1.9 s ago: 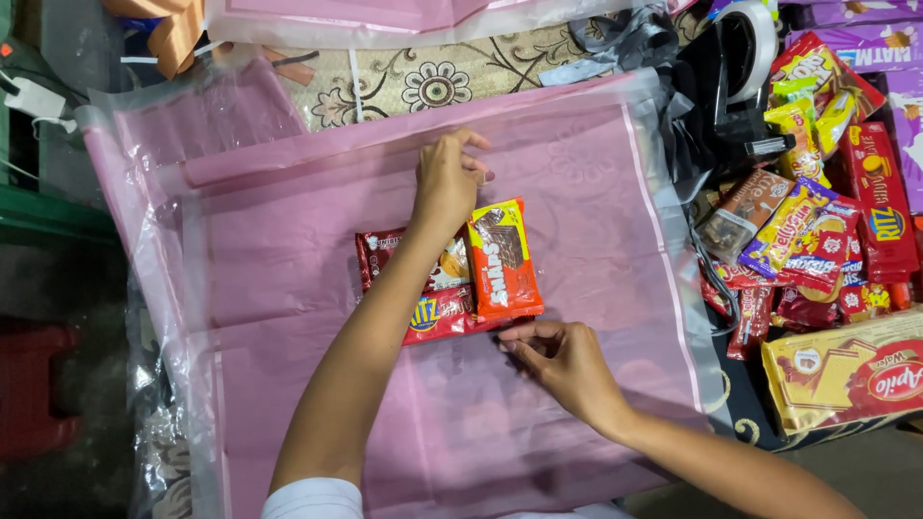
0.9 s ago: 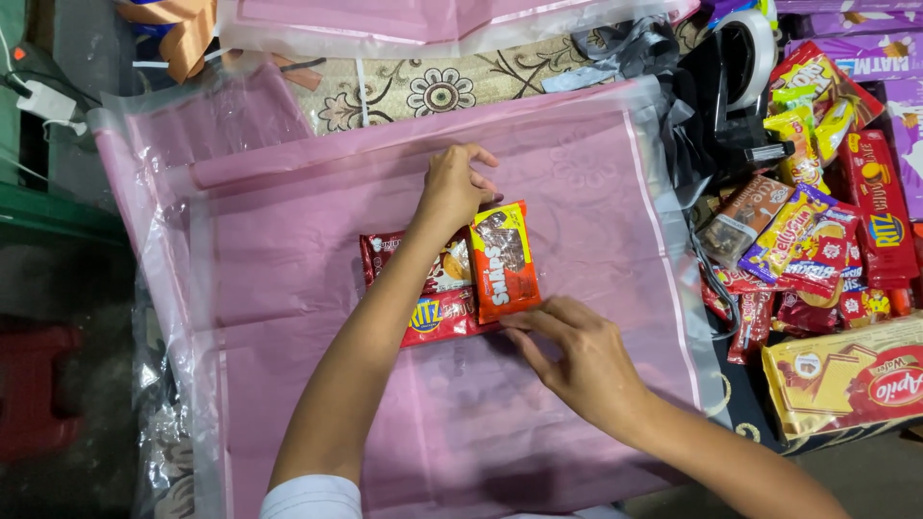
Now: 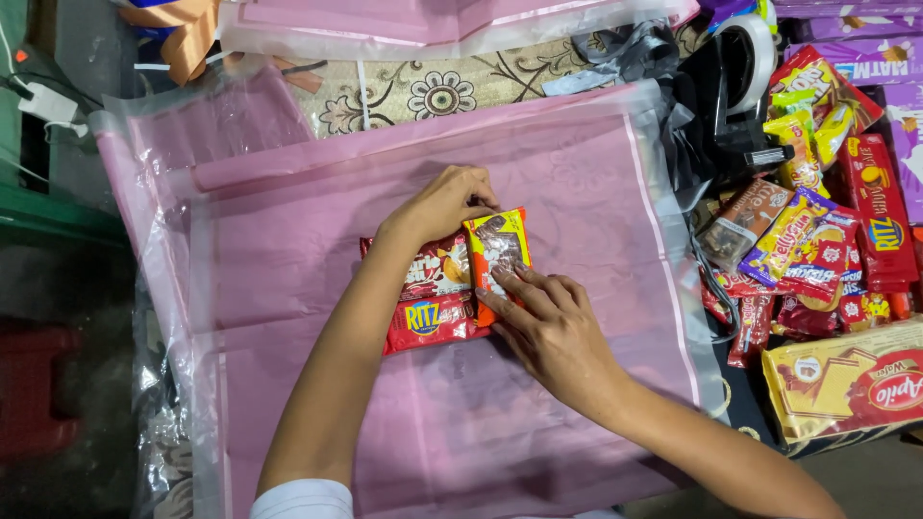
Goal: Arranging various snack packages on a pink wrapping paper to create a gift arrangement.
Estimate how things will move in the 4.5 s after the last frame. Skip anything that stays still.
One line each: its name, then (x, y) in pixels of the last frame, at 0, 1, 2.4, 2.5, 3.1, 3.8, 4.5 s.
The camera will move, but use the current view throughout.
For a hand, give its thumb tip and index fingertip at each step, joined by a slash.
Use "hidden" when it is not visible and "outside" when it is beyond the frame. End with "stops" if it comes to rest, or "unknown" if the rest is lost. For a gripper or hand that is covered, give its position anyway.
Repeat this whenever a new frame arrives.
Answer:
left hand: (491, 215)/(498, 214) (501, 270)/(491, 206) (482, 341)/(450, 253) (483, 340)/(451, 252) (483, 320)/(454, 240) (722, 264)/(705, 222) (706, 239)/(718, 229)
right hand: (496, 323)/(483, 299) (507, 312)/(497, 257) (502, 340)/(502, 266) (504, 334)/(501, 265) (518, 330)/(526, 249) (759, 234)/(757, 220) (789, 230)/(845, 184)

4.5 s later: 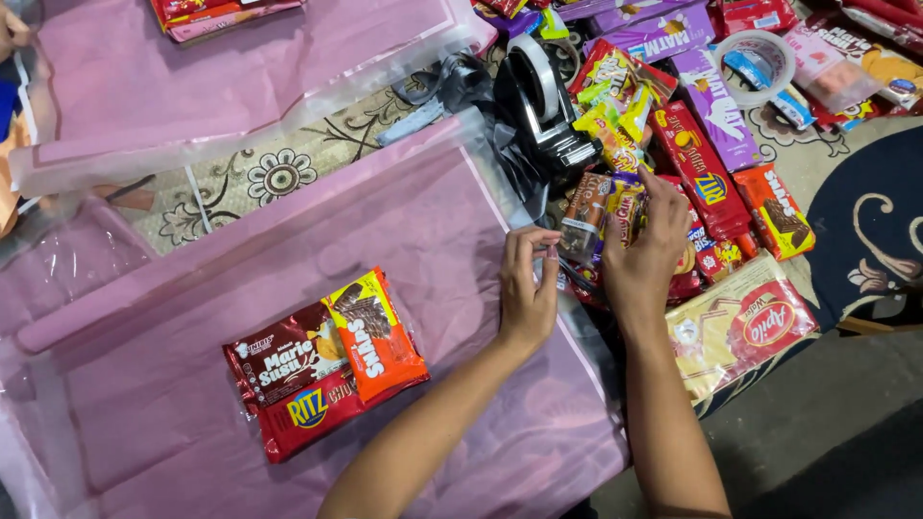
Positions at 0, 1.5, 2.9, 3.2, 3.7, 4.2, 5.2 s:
brown Kue cookie packet: (586, 216) (587, 216) (540, 245) (551, 247) (557, 234) (539, 235) (541, 228)
purple and yellow JellyGum packet: (623, 209) hidden (708, 259) stops
yellow snack bar: (611, 140) (611, 140) (613, 150) (618, 146) (693, 144) stops
red Biskuat packet: hidden (666, 195) (674, 197) (674, 197) (667, 192) (645, 201) (664, 195)
left hand: (549, 249)/(556, 237) (571, 265)/(592, 246) (500, 233)/(509, 214) (515, 234)/(513, 217) (535, 235)/(512, 210) (503, 233)/(491, 206) (532, 231)/(493, 197)
right hand: (619, 218)/(643, 168) (656, 202)/(658, 185) (624, 200)/(636, 181) (616, 222)/(606, 184) (639, 203)/(651, 179) (636, 198)/(664, 193) (676, 215)/(718, 193)

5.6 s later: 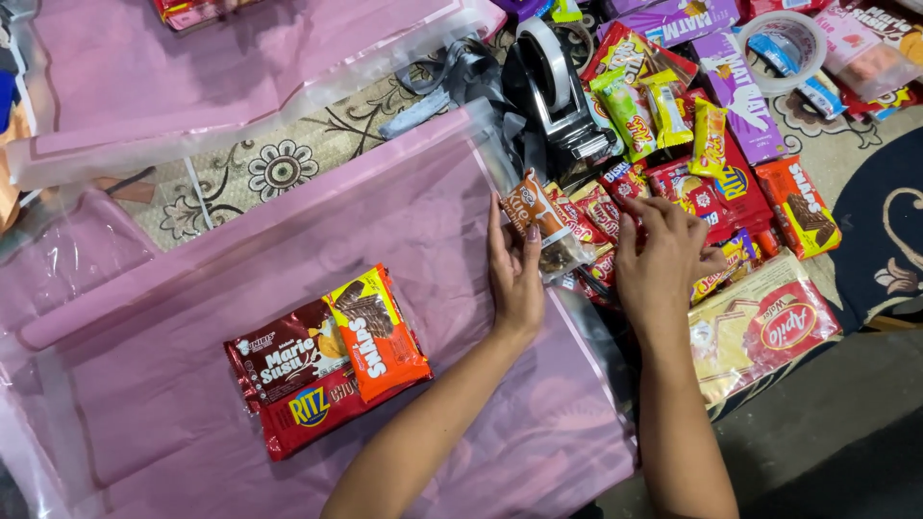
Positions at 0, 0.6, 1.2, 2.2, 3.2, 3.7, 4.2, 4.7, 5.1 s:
brown Kue cookie packet: (544, 226) (542, 226) (553, 220) (541, 216) (527, 218) (528, 219) (551, 221) (539, 264) (430, 349)
red Biskuat packet: (691, 198) (691, 198) (691, 198) (666, 198) (695, 206) stops
red Biskuat packet: (626, 183) (636, 166) (634, 185) hidden (603, 207) stops
left hand: (531, 228)/(490, 192) (531, 226)/(488, 192) (569, 242)/(494, 190) (541, 235)/(512, 206) (519, 235)/(487, 197) (570, 252)/(516, 211) (548, 259)/(510, 209) (518, 309)/(515, 254) (413, 378)/(363, 335)
right hand: (624, 218)/(624, 205) (638, 205)/(629, 191) (660, 196)/(633, 192) (624, 214)/(696, 162) (586, 241)/(581, 228) (590, 233)/(591, 224) (616, 218)/(626, 180) (590, 264)/(593, 227) (480, 355)/(504, 275)

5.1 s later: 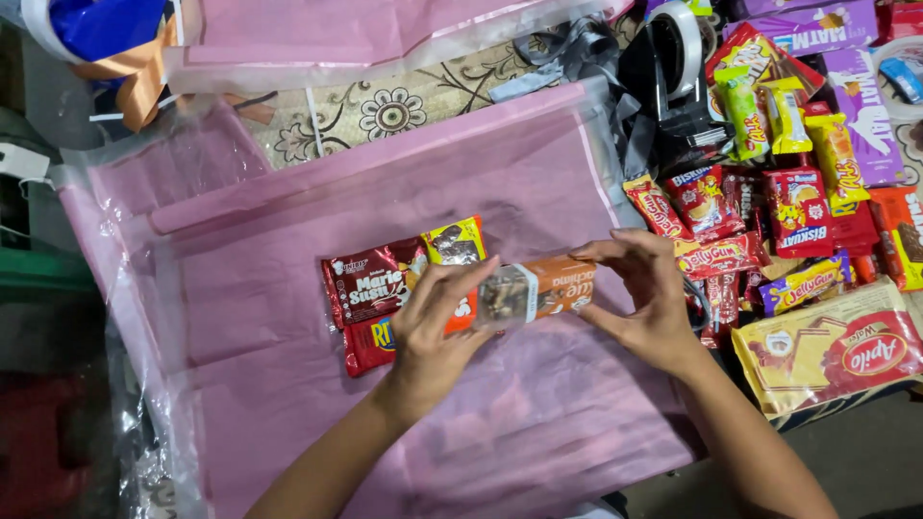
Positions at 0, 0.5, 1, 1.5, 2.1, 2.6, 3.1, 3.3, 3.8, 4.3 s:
orange and yellow Snaps packet: (457, 259) (457, 259) (457, 259) (457, 259) (461, 281) stops
brown Kue cookie packet: (534, 290) (405, 285) (379, 269) (378, 267) (382, 265) (391, 291) (391, 330) (392, 334) (378, 258) (376, 263)
left hand: (512, 313)/(489, 256) (383, 310)/(335, 264) (358, 295)/(318, 256) (354, 295)/(321, 254) (357, 289)/(329, 247) (366, 321)/(336, 281) (366, 362)/(339, 323) (369, 365)/(341, 328) (355, 283)/(327, 244) (356, 288)/(325, 245)
right hand: (572, 309)/(617, 234) (444, 303)/(441, 257) (401, 280)/(396, 240) (406, 284)/(396, 233) (438, 325)/(427, 230) (441, 320)/(426, 226) (446, 323)/(427, 231) (463, 349)/(434, 244) stops

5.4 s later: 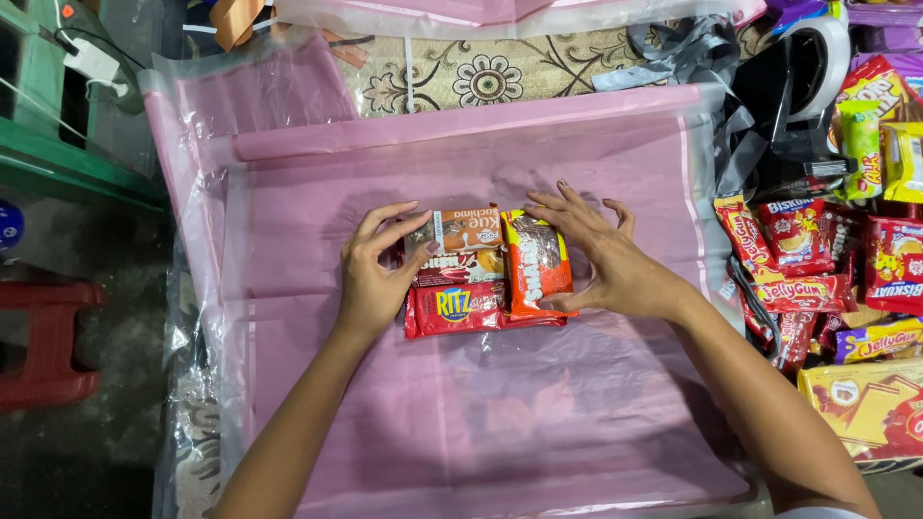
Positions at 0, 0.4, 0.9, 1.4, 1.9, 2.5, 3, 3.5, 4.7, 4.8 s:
yellow snack bar: (903, 161) (903, 161) (903, 161) (903, 161) (903, 161) (903, 161) (906, 160) outside (724, 230) (725, 230)
left hand: (434, 243)/(430, 213) (437, 247)/(431, 216) (438, 249)/(436, 219) (465, 264)/(456, 228) (763, 336)/(764, 248) (789, 276)/(805, 237) (793, 261)/(800, 229) (775, 260)/(799, 237) (748, 224)/(720, 201) (753, 227)/(726, 206)
right hand: (541, 314)/(531, 214) (542, 314)/(529, 215) (543, 314)/(530, 215) (544, 325)/(546, 222) (747, 276)/(759, 237) (831, 232)/(830, 227) (896, 208)/outside outside (854, 193)/(905, 149) (856, 194)/(897, 150)

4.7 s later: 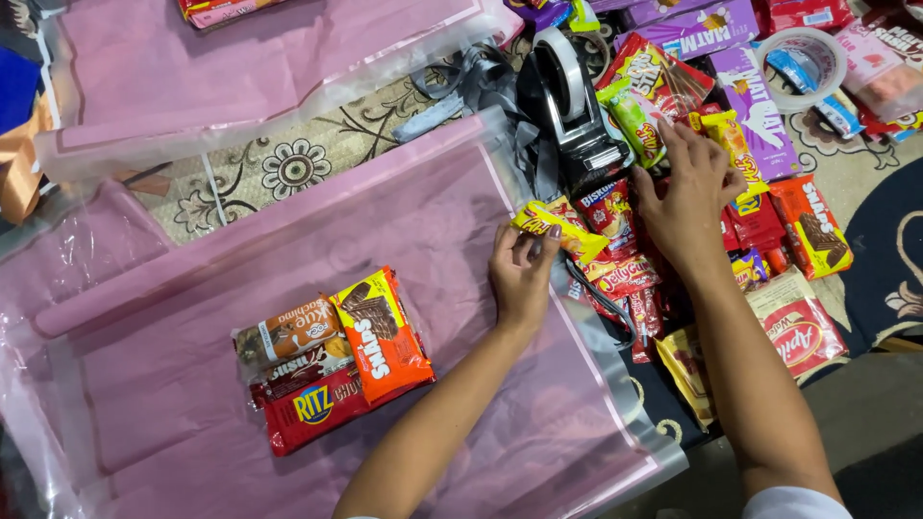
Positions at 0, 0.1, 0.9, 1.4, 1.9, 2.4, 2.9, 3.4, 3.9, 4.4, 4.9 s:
yellow snack bar: (561, 231) (561, 231) (545, 233) (551, 237) (541, 241) (537, 222) (544, 213) (449, 308) (305, 379) stops
green snack bar: (633, 123) (633, 121) (546, 211) (586, 231) stops
green and pale blue snack bar: hidden hidden (618, 134) (618, 134) (661, 120) (600, 195) (556, 192) (491, 236) (382, 287) (375, 267) (325, 312)
left hand: (558, 231)/(535, 214) (562, 233)/(541, 217) (546, 228)/(525, 214) (552, 231)/(539, 218) (542, 245)/(554, 239) (543, 232)/(525, 211) (550, 230)/(530, 212) (439, 343)/(395, 294) (286, 408)/(257, 397) (291, 405)/(259, 386) (286, 399)/(256, 389)
right hand: (636, 173)/(658, 124) (642, 172)/(654, 126) (582, 256)/(581, 225) (625, 191)/(634, 138) (714, 143)/(697, 117) (644, 197)/(628, 189) (580, 225)/(587, 213) (525, 258)/(523, 249) (417, 317)/(416, 311) (411, 301)/(419, 279) (313, 378)/(293, 349)

